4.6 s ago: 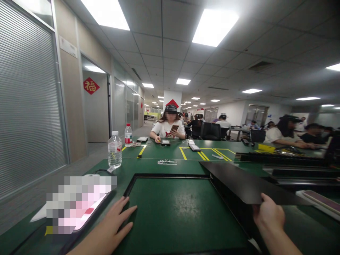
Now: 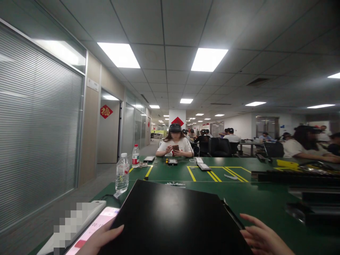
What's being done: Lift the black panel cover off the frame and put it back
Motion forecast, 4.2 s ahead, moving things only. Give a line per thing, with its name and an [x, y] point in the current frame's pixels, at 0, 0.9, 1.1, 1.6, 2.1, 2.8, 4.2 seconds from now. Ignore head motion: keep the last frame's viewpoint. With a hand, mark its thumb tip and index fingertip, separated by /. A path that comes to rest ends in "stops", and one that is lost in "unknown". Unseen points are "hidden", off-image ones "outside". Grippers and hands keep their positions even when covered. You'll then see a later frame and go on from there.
flat black panel: [178, 216] [177, 216] [177, 216] [177, 222] [179, 231] [181, 236] [184, 233]
left hand: [126, 222]/[128, 210] [124, 220]/[122, 216] [124, 222]/[122, 219] [130, 225]/[127, 218] [130, 232]/[126, 220] [138, 243]/[133, 230] [137, 233]/[133, 222]
right hand: [243, 225]/[241, 215] [243, 224]/[240, 216] [244, 223]/[242, 217] [245, 224]/[243, 219] [243, 220]/[240, 220] [246, 220]/[242, 221] [246, 220]/[245, 223]

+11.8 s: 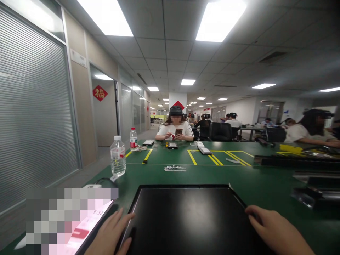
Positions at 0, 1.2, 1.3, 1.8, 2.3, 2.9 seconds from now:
flat black panel: [187, 221] [188, 226] [188, 228] [188, 230] [187, 228] [187, 226]
left hand: [127, 235]/[134, 217] [126, 215]/[127, 204] [127, 214]/[128, 203] [131, 229]/[135, 204] [127, 224]/[132, 201] [126, 226]/[132, 197]
right hand: [250, 215]/[244, 215] [259, 216]/[252, 217] [258, 217]/[251, 217] [258, 218]/[251, 219] [254, 217]/[249, 219] [258, 218]/[251, 217]

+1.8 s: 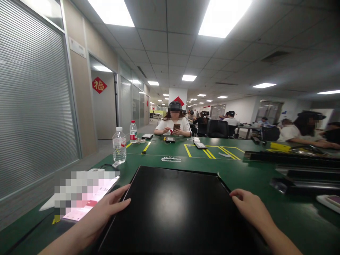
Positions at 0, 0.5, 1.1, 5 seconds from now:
flat black panel: [178, 202] [177, 200] [177, 199] [258, 184]
left hand: [133, 195]/[136, 182] [131, 192]/[134, 179] [130, 191]/[134, 175] [139, 220]/[145, 210]
right hand: [235, 196]/[230, 197] [232, 195]/[229, 197] [235, 196]/[230, 196] [275, 199]/[286, 204]

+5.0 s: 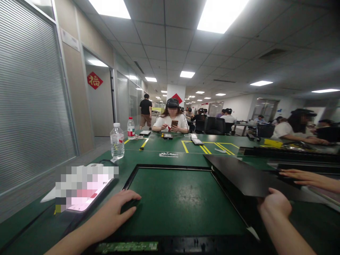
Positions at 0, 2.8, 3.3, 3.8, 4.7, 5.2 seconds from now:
flat black panel: [249, 175] [232, 171] [210, 175] [184, 181] [169, 185] [172, 186]
left hand: [137, 207]/[143, 199] [135, 206]/[143, 199] [128, 183]/[126, 173] [122, 180]/[131, 174] [112, 177]/[117, 168] [118, 179]/[123, 168]
right hand: [263, 188]/[272, 192] [248, 180]/[253, 178] unknown

